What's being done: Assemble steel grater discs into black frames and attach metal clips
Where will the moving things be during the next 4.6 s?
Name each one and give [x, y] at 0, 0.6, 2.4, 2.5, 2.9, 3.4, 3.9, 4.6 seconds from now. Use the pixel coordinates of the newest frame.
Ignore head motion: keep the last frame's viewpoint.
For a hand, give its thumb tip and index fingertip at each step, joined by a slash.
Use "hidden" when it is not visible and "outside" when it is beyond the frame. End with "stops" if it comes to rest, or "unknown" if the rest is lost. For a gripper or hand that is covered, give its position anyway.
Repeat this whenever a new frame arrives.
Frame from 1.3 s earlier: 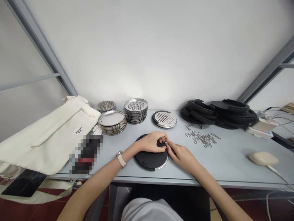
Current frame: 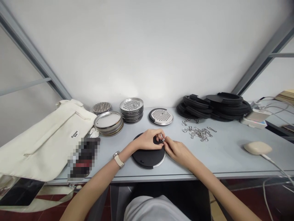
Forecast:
left hand: [162, 145]/[165, 139] [140, 137]/[144, 132] [84, 145]/[88, 137] unknown

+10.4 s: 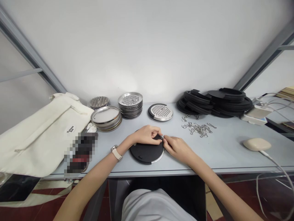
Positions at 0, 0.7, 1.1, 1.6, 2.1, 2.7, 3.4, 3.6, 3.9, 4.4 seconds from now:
right hand: [164, 141]/[166, 146] [163, 141]/[167, 148] [164, 141]/[167, 147] [164, 140]/[168, 146] [165, 139]/[167, 142] [164, 139]/[160, 135] [164, 139]/[167, 144] stops

